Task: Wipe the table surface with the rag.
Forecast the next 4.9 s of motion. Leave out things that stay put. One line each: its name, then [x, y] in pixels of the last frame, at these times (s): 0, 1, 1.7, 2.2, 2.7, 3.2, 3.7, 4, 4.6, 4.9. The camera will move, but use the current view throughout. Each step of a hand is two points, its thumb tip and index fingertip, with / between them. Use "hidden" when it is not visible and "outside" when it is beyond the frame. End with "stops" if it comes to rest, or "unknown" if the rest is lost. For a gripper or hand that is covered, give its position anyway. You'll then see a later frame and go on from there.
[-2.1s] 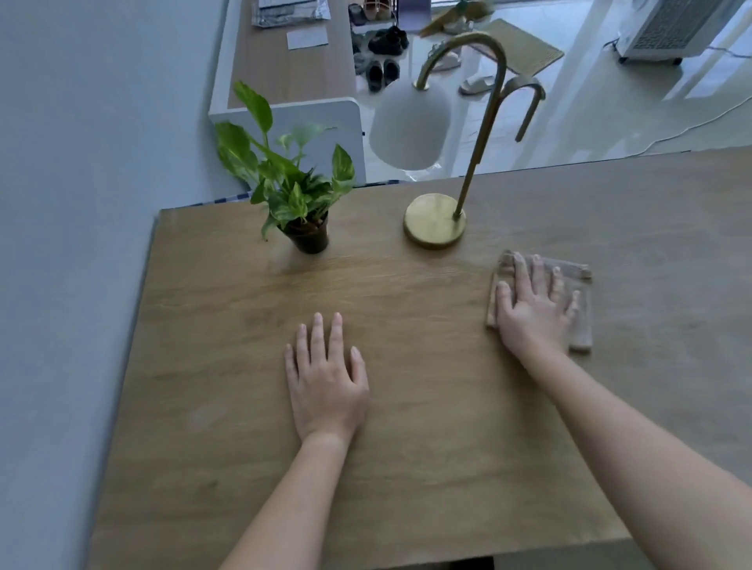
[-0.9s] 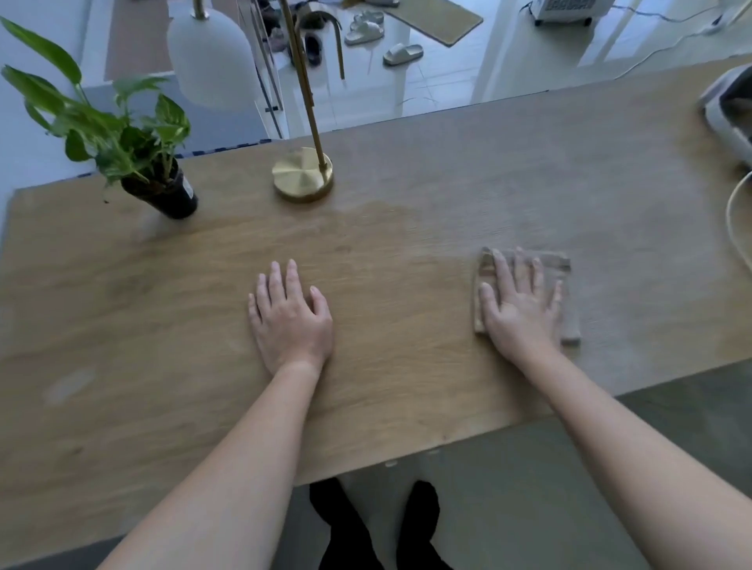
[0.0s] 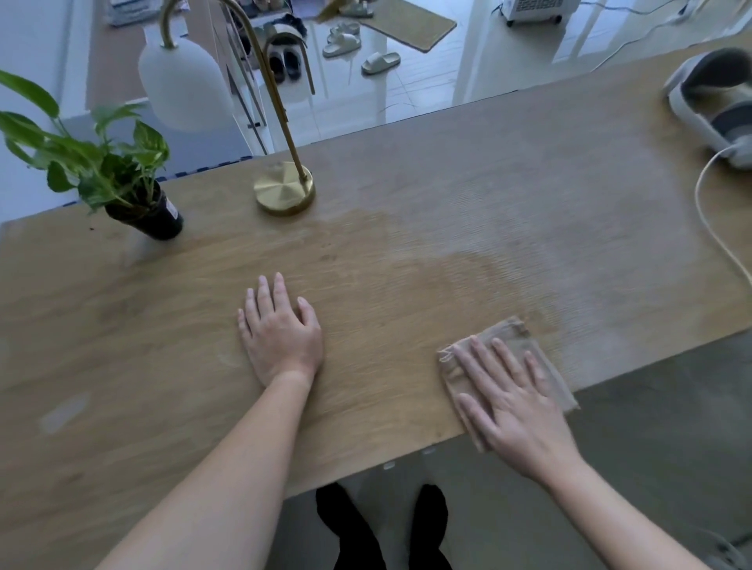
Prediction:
folded beige rag: [505, 382] [576, 320] [555, 343] [516, 267] [434, 136] [482, 226] [505, 209] [465, 132] [506, 188] [593, 293]
left hand: [297, 302]/[272, 279] [300, 299]/[275, 276] [300, 298]/[275, 277] [347, 272]/[313, 252] stops
right hand: [465, 397]/[464, 349] [526, 318]/[530, 281] [506, 336]/[505, 299] [475, 263]/[469, 233] [398, 130]/[398, 110] [440, 225]/[434, 195] [467, 204]/[463, 176] [428, 124]/[432, 104] [468, 185]/[465, 158] [546, 294]/[540, 256]

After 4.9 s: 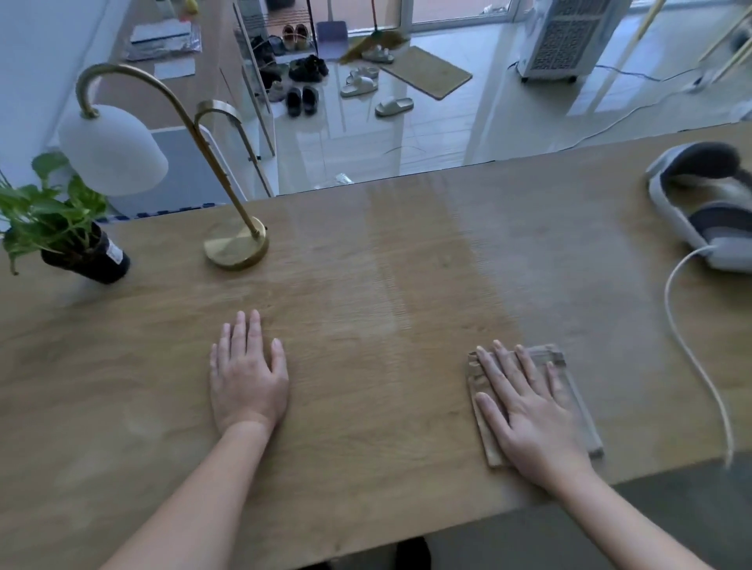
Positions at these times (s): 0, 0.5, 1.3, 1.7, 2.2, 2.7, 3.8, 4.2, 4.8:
folded beige rag: [533, 404] [538, 376] [460, 186] [470, 245] [577, 456] [495, 424] [469, 385] [434, 435] [373, 200]
left hand: [274, 342]/[249, 317] [274, 341]/[249, 316] [275, 341]/[250, 312] [273, 338]/[249, 312] [274, 347]/[247, 319] [275, 344]/[248, 318] [236, 339]/[207, 317] [234, 338]/[205, 316] [232, 335]/[203, 310]
right hand: [483, 396]/[484, 351] [491, 366]/[489, 326] [424, 176]/[429, 158] [431, 240]/[427, 217] [523, 447]/[516, 398] [443, 408]/[451, 363] [422, 369]/[427, 330] [389, 436]/[382, 395] [338, 191]/[339, 174]

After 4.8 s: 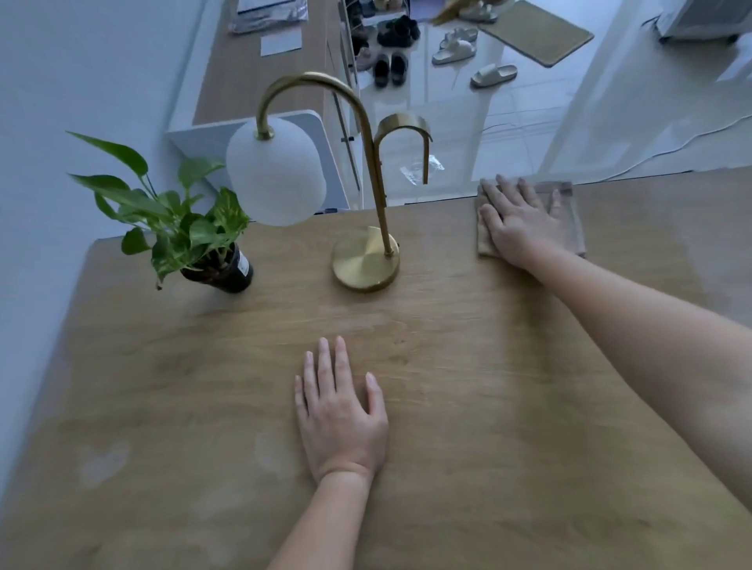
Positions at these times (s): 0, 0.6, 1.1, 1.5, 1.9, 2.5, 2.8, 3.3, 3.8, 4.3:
folded beige rag: [530, 220] [587, 250] [538, 234] [638, 228] [665, 245] [650, 234] [538, 257] [529, 487] [493, 471] [491, 240]
left hand: [366, 376]/[334, 341] [366, 375]/[335, 341] [366, 376]/[333, 341] [366, 376]/[334, 342] [368, 375]/[336, 340] [366, 375]/[334, 341] [365, 376]/[333, 342] [354, 380]/[329, 344] [325, 372]/[298, 338] [322, 372]/[295, 338]
right hand: [488, 207]/[486, 183] [544, 228]/[550, 201] [496, 219]/[500, 191] [601, 201]/[613, 181] [623, 223]/[632, 199] [611, 213]/[618, 189] [496, 243]/[494, 219] [474, 490]/[453, 444] [439, 482]/[418, 438] [448, 229]/[444, 207]

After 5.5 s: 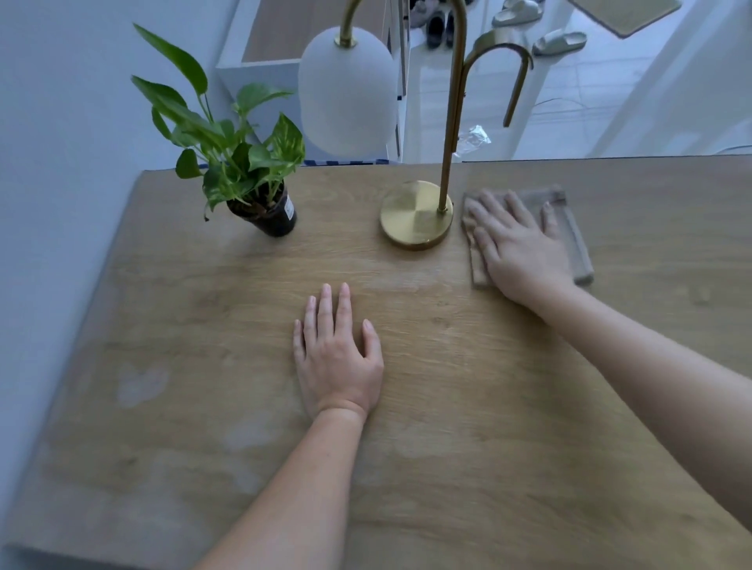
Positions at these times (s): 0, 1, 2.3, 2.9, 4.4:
folded beige rag: [526, 237] [362, 325] [305, 477] [272, 520] outside
left hand: [363, 323]/[338, 285] [173, 389]/[165, 359] [126, 418]/[116, 381] [124, 421]/[116, 383] [129, 428]/[122, 387]
right hand: [482, 226]/[474, 198] [317, 311]/[321, 277] [261, 460]/[271, 410] [223, 505]/[230, 452] outside/[513, 541]

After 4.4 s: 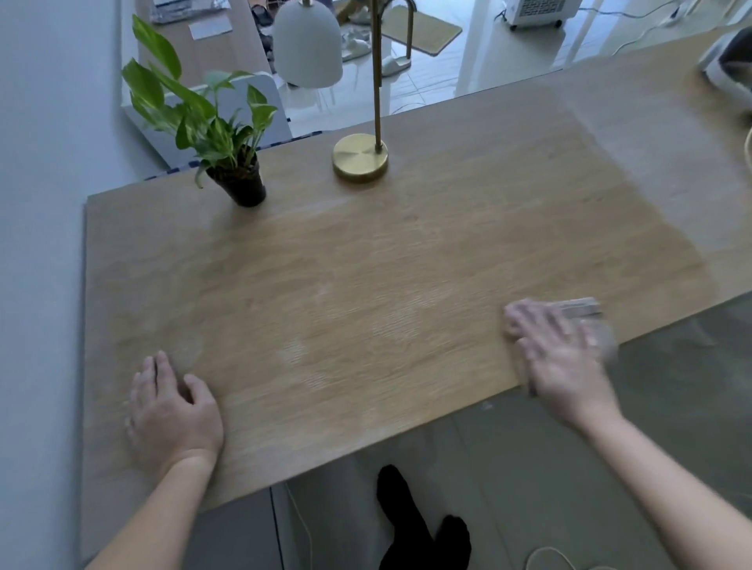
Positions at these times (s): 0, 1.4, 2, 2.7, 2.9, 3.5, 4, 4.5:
folded beige rag: [560, 342] [436, 306] [398, 311] [332, 366] [351, 351] [454, 344] [306, 368] [289, 332]
left hand: [186, 380]/[157, 360] [179, 379]/[146, 357] [177, 378]/[144, 357] [177, 379]/[144, 358] [177, 378]/[144, 357] [178, 378]/[144, 358] [179, 379]/[149, 358] [151, 396]/[122, 373]
right hand: [527, 343]/[513, 310] [392, 306]/[379, 277] [358, 317]/[339, 290] [290, 380]/[274, 349] [317, 370]/[293, 347] [420, 364]/[399, 332] [259, 401]/[244, 365] [242, 343]/[230, 311]

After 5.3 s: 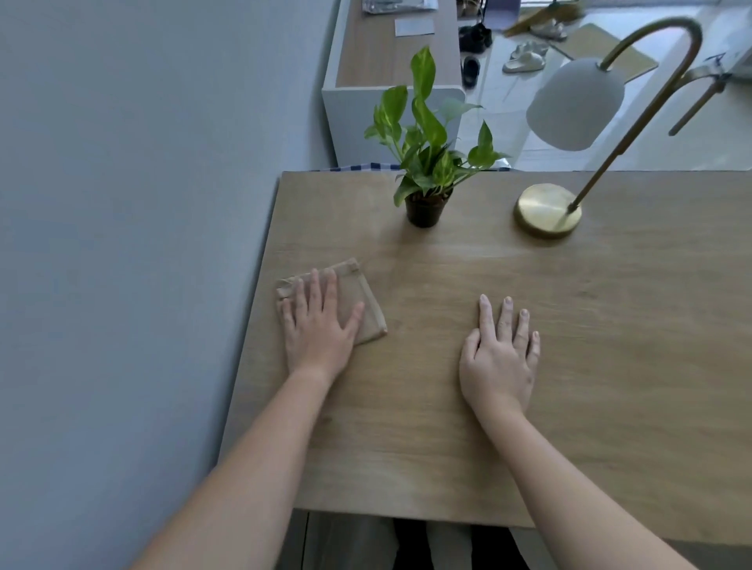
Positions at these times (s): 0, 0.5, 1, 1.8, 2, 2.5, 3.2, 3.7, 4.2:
folded beige rag: [331, 307] [325, 362] [344, 324] [302, 281] [307, 332] [297, 288] [289, 282] [262, 474] [267, 420]
left hand: [358, 304]/[324, 273] [354, 367]/[337, 326] [369, 328]/[358, 286] [334, 284]/[318, 250] [341, 337]/[325, 297] [329, 272]/[311, 245] [323, 274]/[308, 244] [307, 465]/[284, 418] [308, 405]/[284, 366]

